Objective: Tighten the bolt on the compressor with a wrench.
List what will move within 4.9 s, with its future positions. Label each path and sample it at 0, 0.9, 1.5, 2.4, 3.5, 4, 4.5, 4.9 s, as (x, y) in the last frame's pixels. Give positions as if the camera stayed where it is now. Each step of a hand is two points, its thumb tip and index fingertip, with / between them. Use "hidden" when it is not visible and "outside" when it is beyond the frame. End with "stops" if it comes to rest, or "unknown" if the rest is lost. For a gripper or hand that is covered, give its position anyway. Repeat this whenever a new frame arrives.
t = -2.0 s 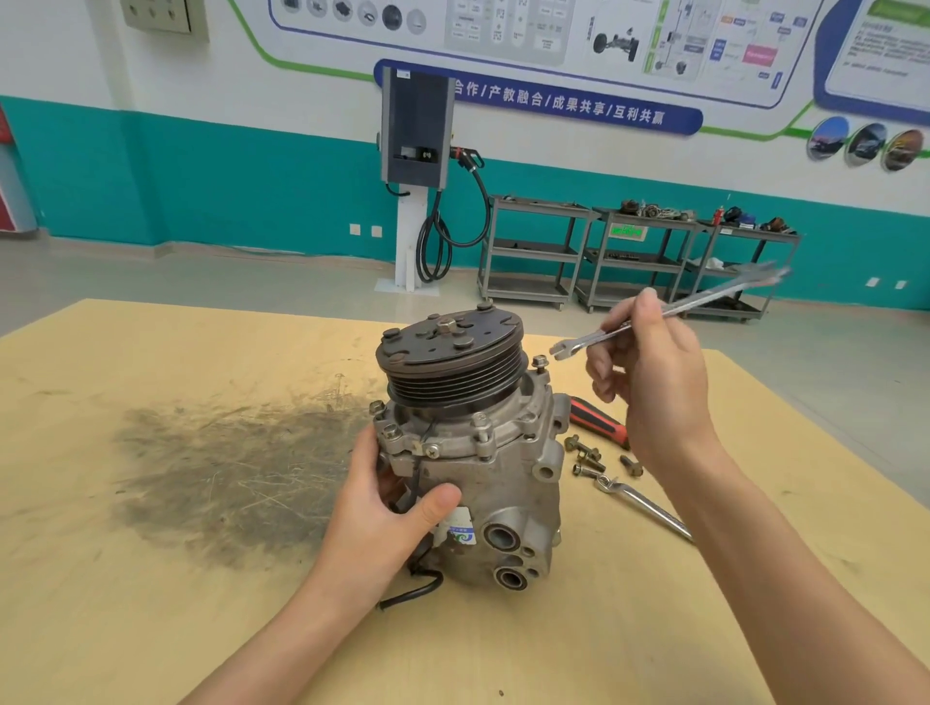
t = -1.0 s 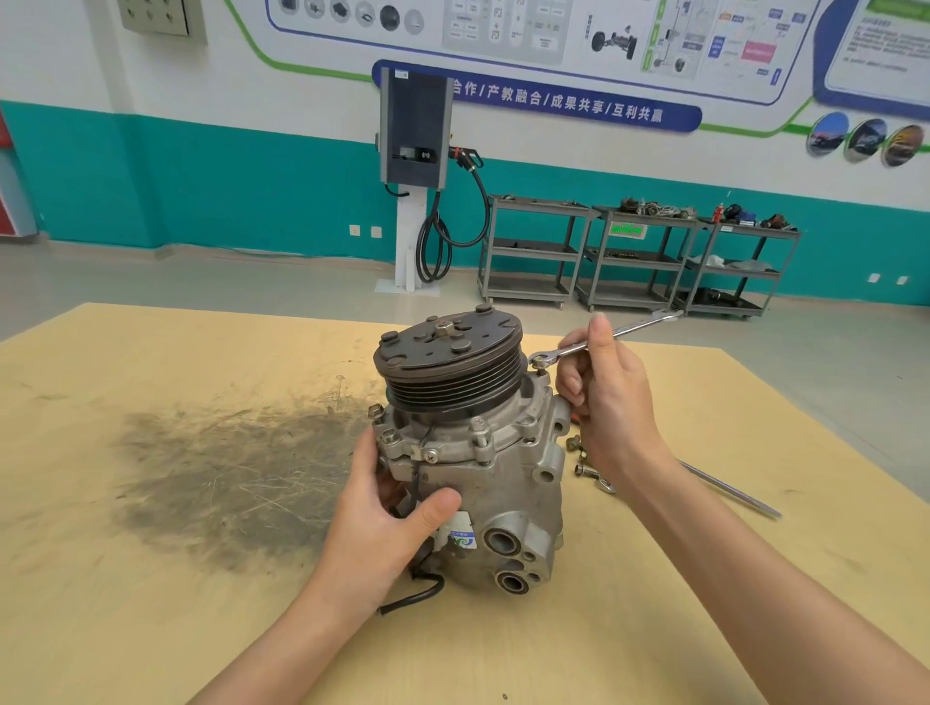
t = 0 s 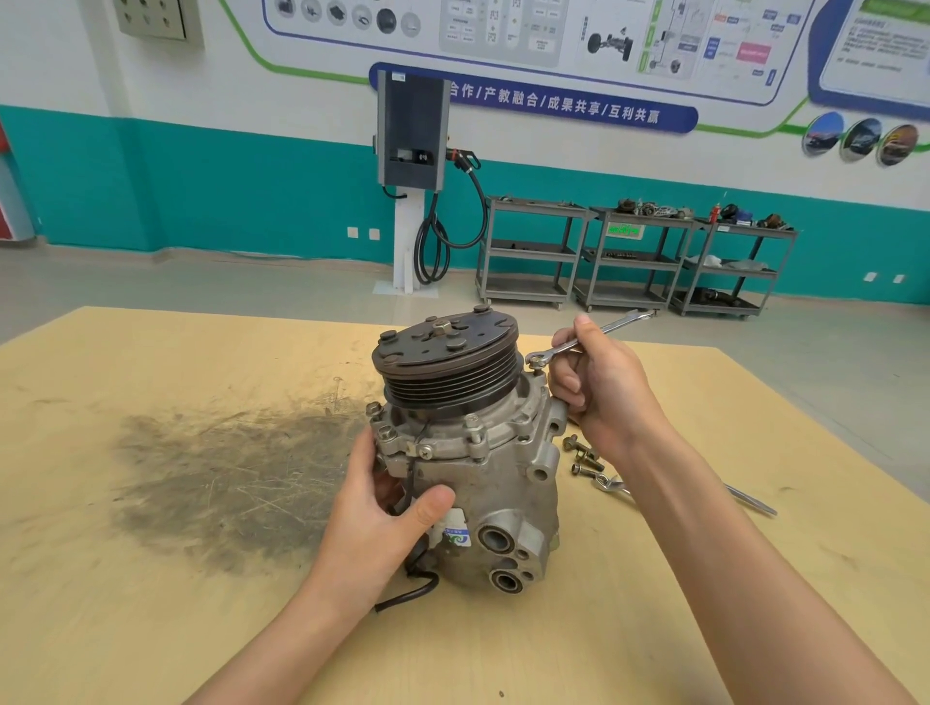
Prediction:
silver open-end wrench: (589, 337) (589, 339) (579, 333) (629, 371) (599, 385) (599, 385) (657, 466) (603, 542)
left hand: (461, 495)/(415, 418) (465, 496)/(416, 422) (463, 496)/(417, 424) (452, 498)/(414, 426) (420, 482)/(386, 407) (451, 518)/(398, 408) (430, 506)/(387, 413) (489, 487)/(388, 430)
right hand: (576, 318)/(550, 344) (577, 319)/(548, 344) (565, 318)/(544, 338) (572, 330)/(559, 339) (530, 364)/(501, 381) (512, 344)/(479, 375) (601, 451)/(604, 445) (573, 514)/(559, 506)

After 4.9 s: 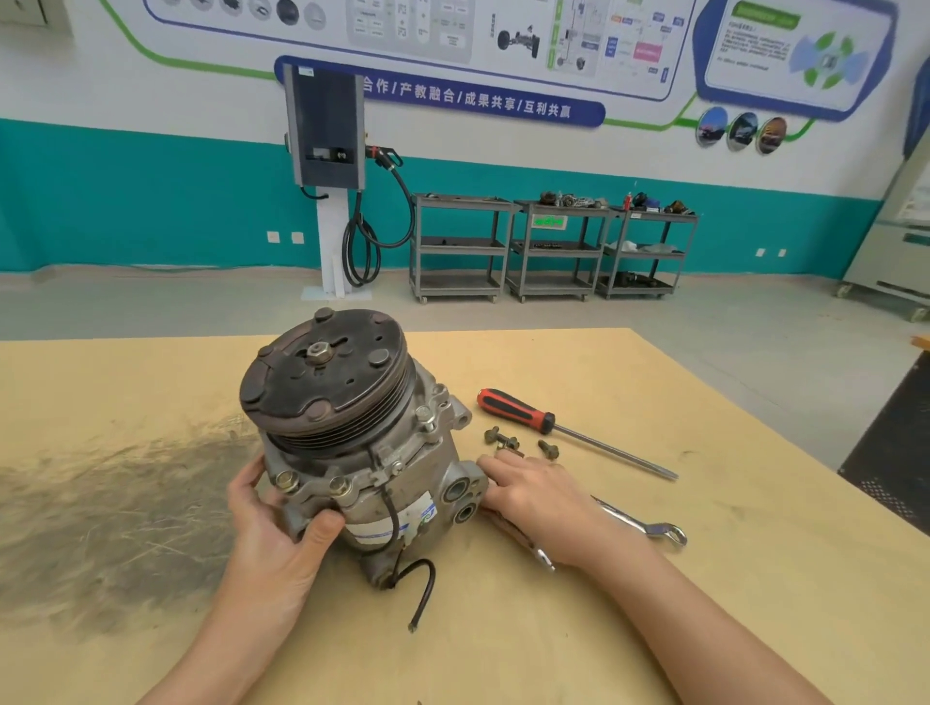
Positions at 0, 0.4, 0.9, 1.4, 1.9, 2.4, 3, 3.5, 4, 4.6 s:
silver open-end wrench: (513, 532) (498, 546) stops
short hex bolt: (501, 462) (501, 462) (501, 462) (501, 460) (479, 350) (437, 351) (424, 381) stops
left hand: (394, 496)/(286, 449) (359, 510)/(275, 434) (338, 529)/(277, 442) (342, 530)/(268, 436) (335, 529)/(267, 433) (345, 523)/(274, 438) (345, 517)/(274, 440) (343, 522)/(272, 439) (342, 519)/(276, 441) (348, 515)/(282, 443)
right hand: (494, 506)/(481, 501) (505, 479)/(469, 473) (503, 459)/(508, 426) (491, 457)/(483, 447) (493, 346)/(490, 337) (444, 341)/(440, 332) (428, 373)/(412, 362) (436, 368)/(410, 359) (431, 376)/(410, 362) (419, 377)/(422, 373)

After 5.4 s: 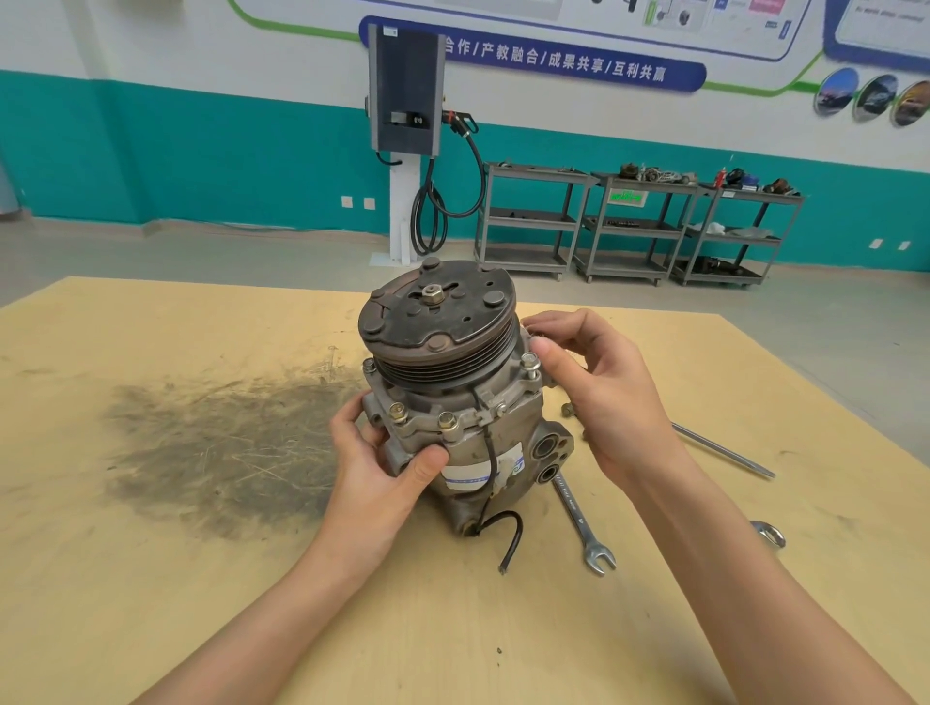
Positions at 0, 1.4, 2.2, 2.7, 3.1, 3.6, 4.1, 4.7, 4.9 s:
silver open-end wrench: (577, 515) (580, 521) (647, 367) (647, 290) (654, 306) (662, 280) (593, 276) (626, 313) (661, 348)
left hand: (449, 463)/(377, 387) (447, 462)/(385, 391) (449, 466)/(367, 385) (449, 442)/(370, 389) (456, 462)/(375, 389) (448, 457)/(369, 386) stops
right hand: (529, 340)/(529, 336) (555, 487)/(577, 490) (626, 353)/(627, 364) (634, 276)/(647, 262) (623, 320)/(613, 263) (642, 272)/(603, 293) (583, 262)/(568, 289) (618, 298)/(591, 317) (630, 329)/(605, 338)

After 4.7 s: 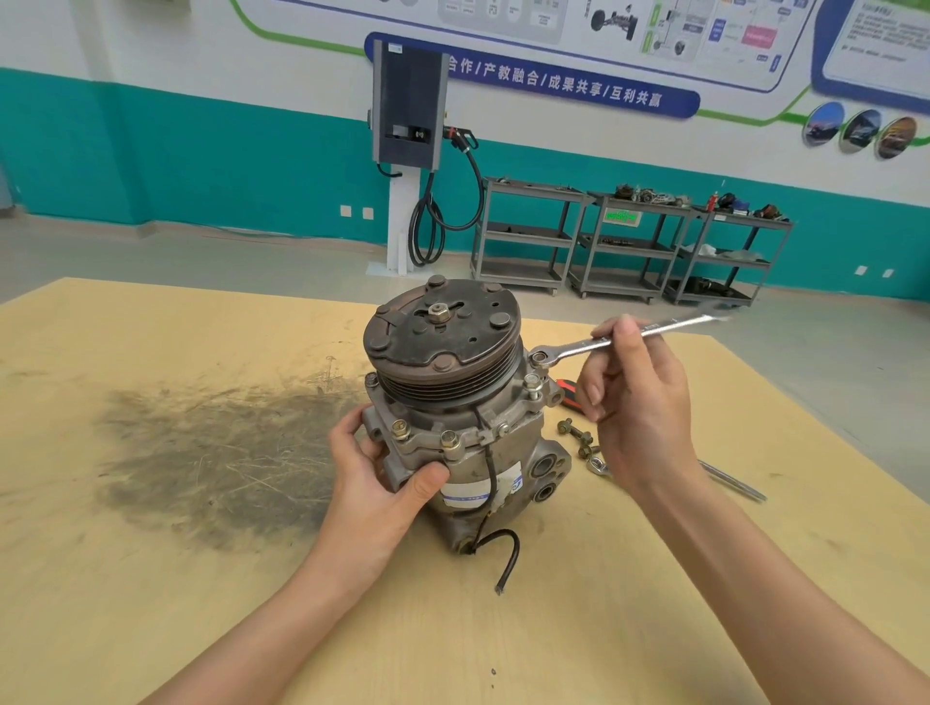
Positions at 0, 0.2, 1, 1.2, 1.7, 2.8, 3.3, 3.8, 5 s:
silver open-end wrench: (628, 336) (662, 372) (624, 337) (588, 324) (619, 336) (597, 317) (606, 319) stops
right hand: (618, 321)/(592, 338) (630, 352)/(606, 360) (621, 309)/(580, 339) (584, 301)/(562, 326) (608, 318)/(582, 340) (575, 300)/(560, 321) (586, 300)/(572, 326) stops

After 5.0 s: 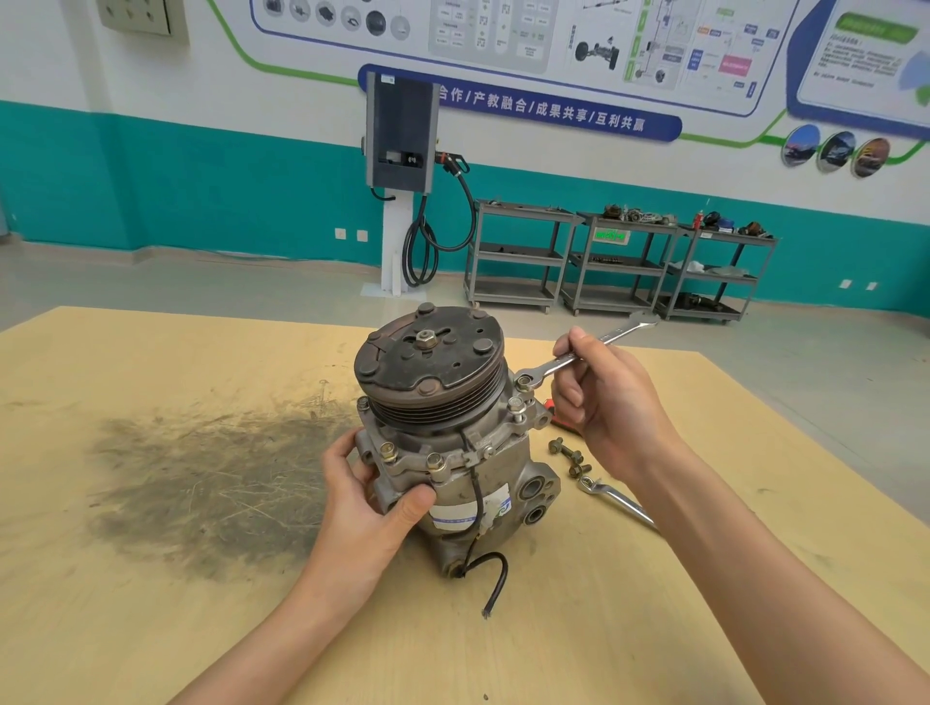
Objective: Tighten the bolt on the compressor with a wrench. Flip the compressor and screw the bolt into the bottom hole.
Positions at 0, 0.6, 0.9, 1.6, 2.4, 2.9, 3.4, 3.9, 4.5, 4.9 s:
grey metal compressor with black pulley: (449, 439) (451, 441) (455, 440) (455, 443) (414, 468) (433, 470) (439, 468) (520, 464) (411, 451) (402, 452)
silver open-end wrench: (584, 350) (652, 494) (632, 535) (638, 546) stops
left hand: (435, 501)/(376, 427) (434, 504)/(366, 419) (429, 535)/(335, 392) (513, 354)/(496, 327) (328, 418)/(355, 381) (342, 392)/(366, 359) (322, 436)/(356, 409) (399, 440)/(421, 406) (298, 405)/(314, 359) (335, 441)/(331, 381)
right hand: (569, 330)/(554, 355) (618, 464)/(650, 510) (599, 523)/(637, 542) (557, 456)/(513, 455) (512, 436)/(514, 397) (566, 439)/(504, 446) (524, 416)/(500, 414) (612, 408)/(619, 366) (428, 310)/(421, 242) (401, 319)/(389, 254)

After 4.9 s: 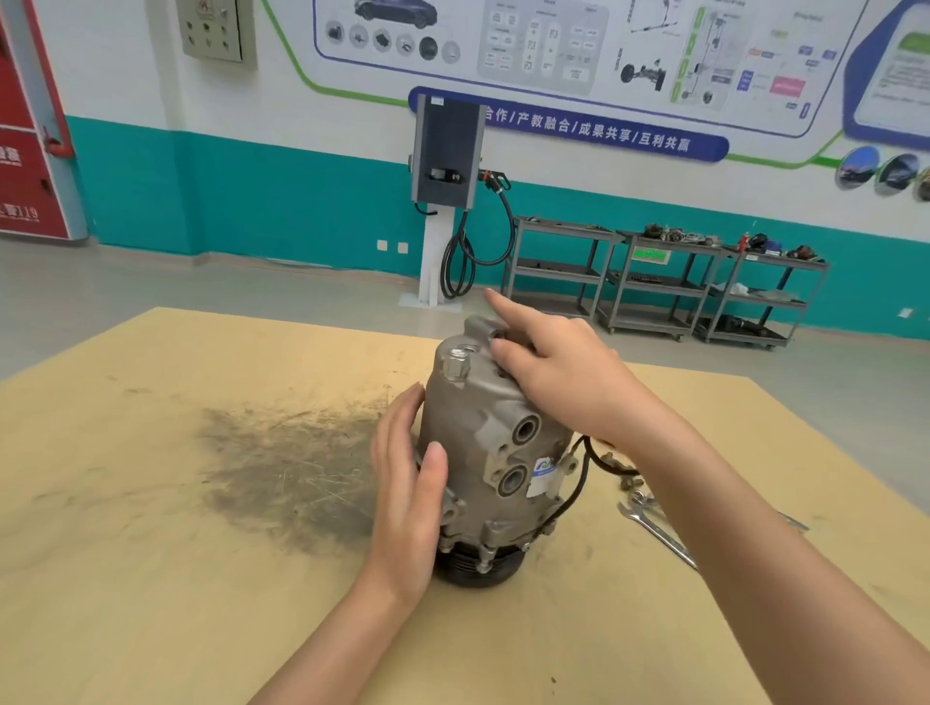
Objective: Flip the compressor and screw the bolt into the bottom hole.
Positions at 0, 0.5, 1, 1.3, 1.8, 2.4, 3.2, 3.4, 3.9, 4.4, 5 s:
grey metal compressor with black pulley: (487, 451) (489, 451) (522, 453) (544, 444) (547, 443) (550, 450) stops
dark flanged hex bolt: hidden (643, 483) (643, 483) (643, 483) hidden hidden (626, 471) (626, 472) (646, 440) (658, 348) (612, 376)
left hand: (434, 437)/(422, 385) (438, 449)/(405, 391) (506, 483)/(460, 405) (569, 543)/(455, 419) (563, 521)/(455, 401) (555, 527)/(473, 401) (538, 523)/(462, 407) (541, 523)/(465, 408) (542, 520)/(477, 410) (542, 523)/(473, 412) (536, 519)/(468, 411)
right hand: (492, 333)/(481, 276) (488, 344)/(444, 294) (529, 358)/(499, 288) (549, 350)/(530, 283) (596, 342)/(600, 331) (603, 355)/(560, 329) (611, 470)/(624, 456) (615, 467)/(628, 468) (632, 439)/(635, 432) (670, 337)/(647, 338) (624, 372)/(597, 365)

